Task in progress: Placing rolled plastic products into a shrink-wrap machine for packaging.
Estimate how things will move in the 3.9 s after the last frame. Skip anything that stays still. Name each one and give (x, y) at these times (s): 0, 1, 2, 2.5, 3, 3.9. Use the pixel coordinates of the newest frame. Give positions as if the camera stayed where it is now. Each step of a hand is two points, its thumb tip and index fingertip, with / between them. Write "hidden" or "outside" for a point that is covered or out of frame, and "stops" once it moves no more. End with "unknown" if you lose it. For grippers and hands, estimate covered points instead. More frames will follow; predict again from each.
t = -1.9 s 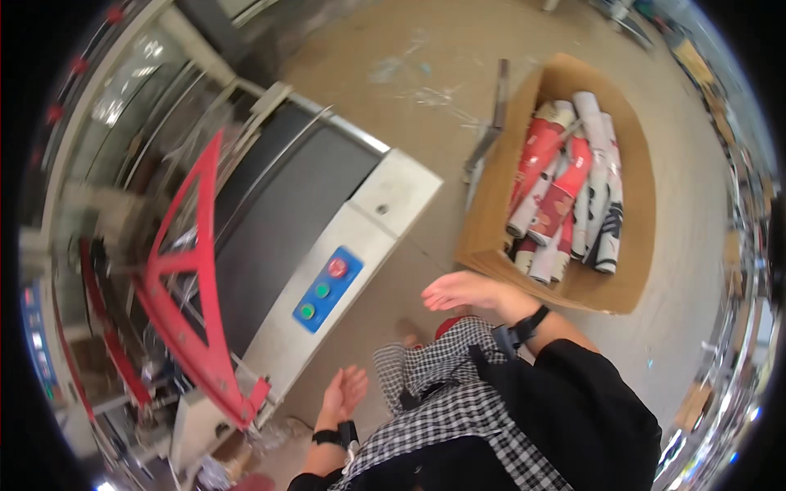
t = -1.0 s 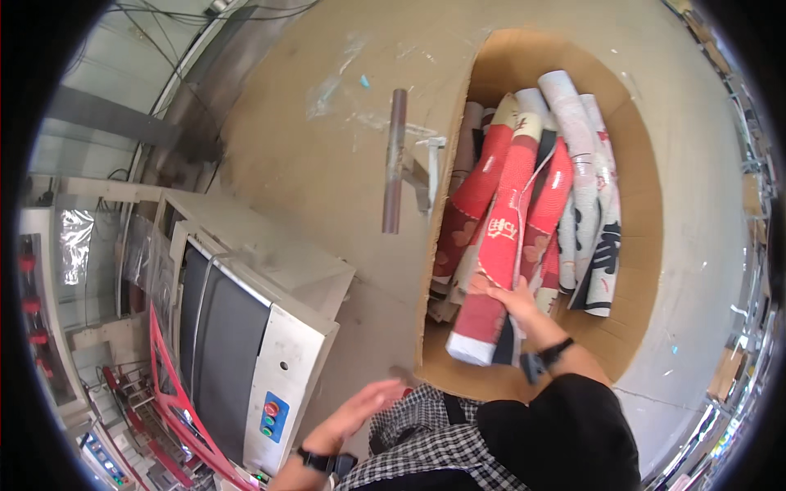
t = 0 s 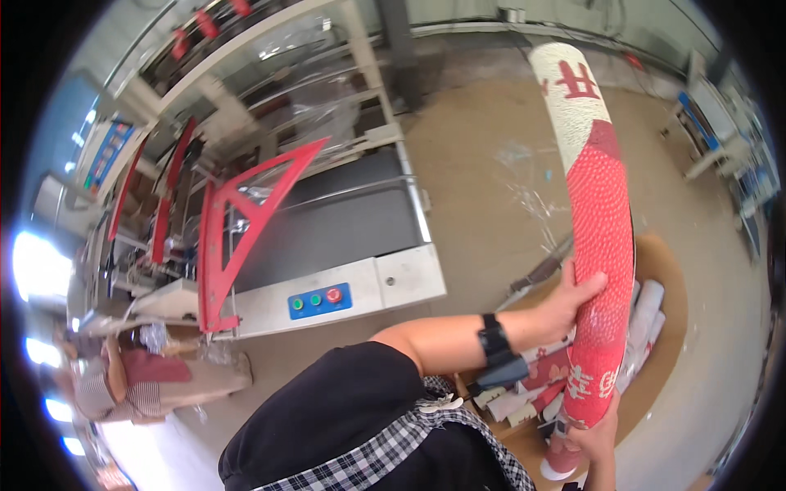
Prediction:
red and cream rolled mat: (602, 252) (328, 135) (308, 180) (253, 193) (230, 207) hidden
clear plastic shrink film: (307, 135) (307, 135) (344, 186) (313, 191) (299, 189) (284, 177)
left hand: (598, 268)/(600, 253) (335, 191)/(347, 191) (298, 210)/(302, 208) (293, 213)/(297, 210) (275, 235)/(280, 235) (477, 241)/(482, 223)
right hand: (571, 426)/(609, 382) (494, 157)/(475, 136) (457, 170)/(461, 145) (411, 172)/(412, 155) (360, 182)/(367, 166) (487, 354)/(489, 359)

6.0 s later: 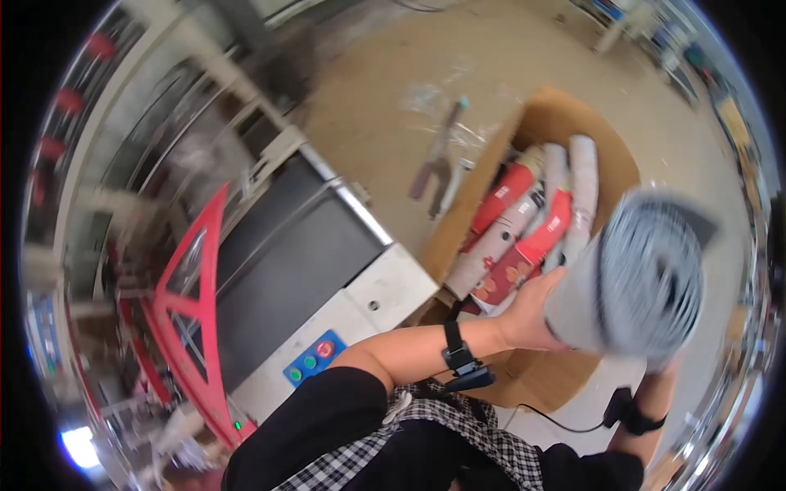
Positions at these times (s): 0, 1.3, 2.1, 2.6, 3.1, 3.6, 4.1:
white rolled mat with black characters: (626, 282) (283, 196) (278, 215) (246, 243) (222, 273) (213, 291) (199, 302)
clear plastic shrink film: (190, 245) (190, 245) (190, 245) (236, 242) (227, 249) (220, 249) (219, 259)
left hand: (578, 335)/(584, 282) (241, 231)/(255, 226) (194, 323)/(192, 320) (186, 361)/(192, 354) (184, 370)/(189, 366) (186, 362)/(191, 360) (184, 360)/(193, 354)
right hand: (675, 315)/(658, 290) (330, 158)/(313, 143) (353, 147)/(336, 114) (325, 155)/(324, 137) (276, 198)/(274, 186) (254, 227)/(253, 218) (258, 258)/(250, 249)

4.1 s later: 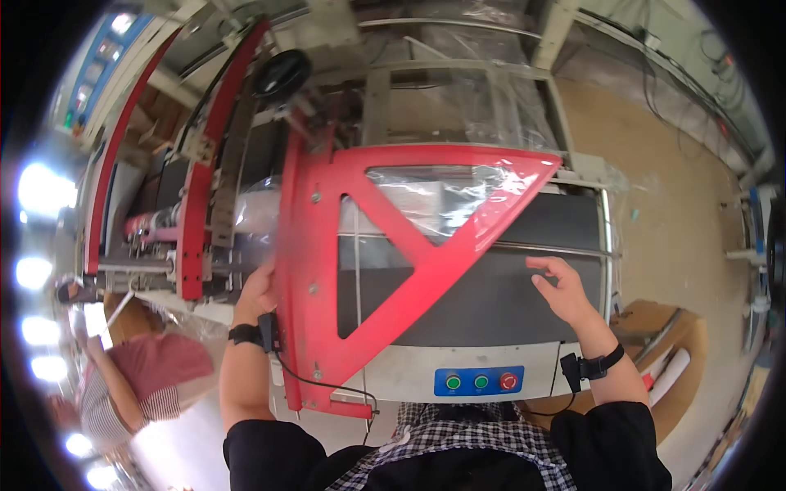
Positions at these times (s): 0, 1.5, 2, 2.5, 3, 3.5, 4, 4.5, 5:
white rolled mat with black characters: hidden (638, 405) (643, 405) (633, 439) (651, 445) (699, 359) (635, 236) (524, 208) (458, 195)
clear plastic shrink film: (436, 196) (662, 255) (662, 255) (662, 255) (662, 255) (662, 255) (662, 255) (662, 255) (444, 189)
left hand: (274, 255)/(292, 256) (627, 367)/(653, 345) (632, 329)/(634, 314) (604, 443)/(588, 427) (582, 458)/(616, 416) (597, 300)/(626, 272) (549, 253)/(564, 226) (263, 242)/(275, 250) (271, 252)/(289, 253)
right hand: (539, 281)/(534, 261) (585, 420)/(590, 430) (597, 427)/(602, 430) (600, 442)/(592, 425) (642, 446)/(645, 422) (728, 394)/(727, 371) (675, 233)/(660, 228) (638, 214)/(623, 228) (623, 224)/(644, 218)

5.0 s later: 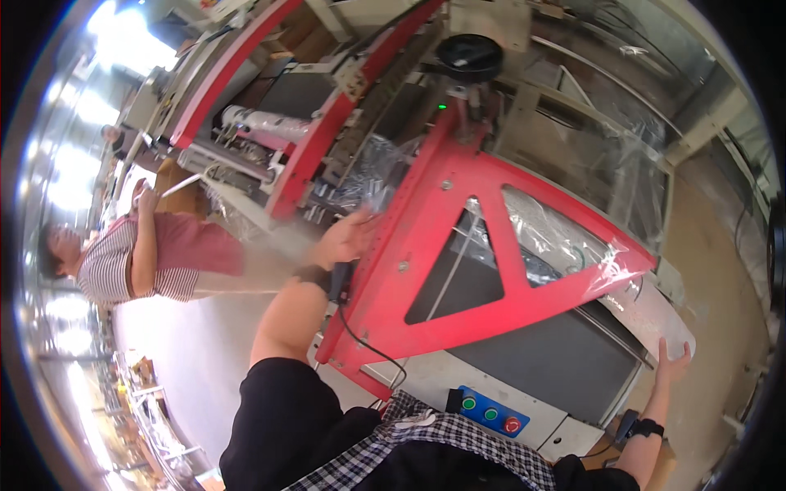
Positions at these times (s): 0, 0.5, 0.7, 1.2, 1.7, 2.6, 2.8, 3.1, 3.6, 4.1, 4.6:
white rolled mat with black characters: (559, 245) (502, 219) (521, 220) (498, 211) (273, 131) stops
clear plastic shrink film: (559, 239) (548, 238) (557, 245) (557, 245) (562, 248) (567, 247) (570, 248) (565, 244) (613, 134) stops
left hand: (365, 206)/(381, 216) (367, 217)/(372, 221) (360, 190)/(392, 207) (368, 202)/(375, 205) (368, 207)/(385, 210) (379, 219)/(394, 229) (373, 217)/(389, 228) (367, 225)/(384, 237) (345, 261)/(350, 269) (521, 451)/(526, 443) (570, 479)/(599, 468)
right hand: (667, 342)/(685, 346) (655, 327)/(667, 314) (653, 318)/(658, 304) (646, 287)/(625, 282) (538, 316)/(536, 314) (539, 308)/(539, 302) (536, 316)/(533, 312) (526, 316)/(521, 315) (521, 373)/(514, 368) (559, 483)/(552, 482) (527, 476)/(524, 483)

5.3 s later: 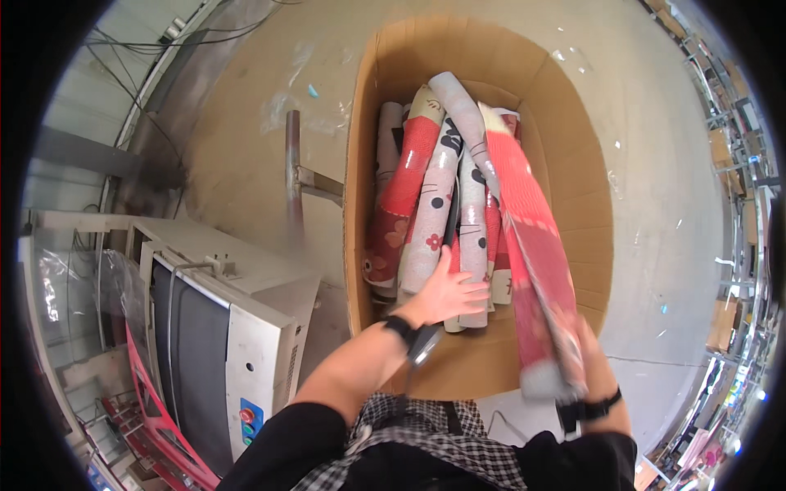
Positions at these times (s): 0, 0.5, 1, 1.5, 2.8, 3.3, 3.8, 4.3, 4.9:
red and cream rolled mat: (533, 239) (551, 328) (345, 295) (348, 381) (163, 297) (156, 277) (171, 260) (193, 284) (166, 336)
left hand: (449, 253)/(479, 274) (492, 246)/(534, 249) (179, 352)/(212, 292) (287, 430)/(269, 397) (179, 368)/(168, 355) (157, 352)/(168, 344) (176, 354)/(181, 352) (190, 368)/(170, 378) (186, 375)/(171, 385)
right hand: (560, 296)/(548, 273) (587, 444)/(575, 413) (658, 342)/(627, 305) (389, 257)/(382, 259) (272, 30)/(299, 38) (238, 42)/(251, 37) (222, 84)/(229, 83) (192, 167)/(200, 170) (200, 188)/(195, 156)

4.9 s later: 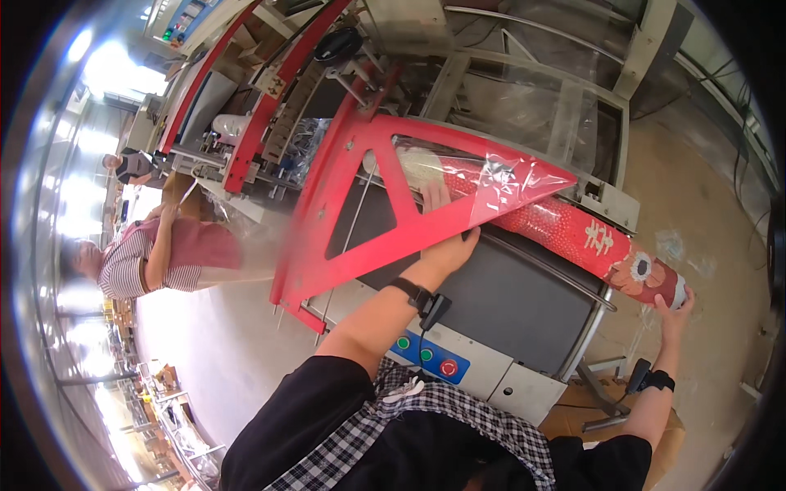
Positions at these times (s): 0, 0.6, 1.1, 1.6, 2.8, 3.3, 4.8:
red and cream rolled mat: (534, 218) (464, 184) (426, 172) (388, 163) (280, 138) (280, 138) hidden
clear plastic shrink film: (473, 178) (478, 180) (472, 175) (477, 177) (476, 181) (472, 179) (573, 204)
left hand: (478, 233)/(457, 196) (320, 169)/(338, 182) (314, 176)/(333, 182) (321, 191)/(337, 199) (316, 195)/(330, 202) (331, 192)/(346, 200) (446, 351)/(454, 347)
right hand: (661, 296)/(685, 285) (626, 273)/(654, 263) (580, 246)/(610, 231) (539, 239)/(556, 216) (388, 203)/(383, 178) (476, 342)/(479, 323) (522, 360)/(515, 380)

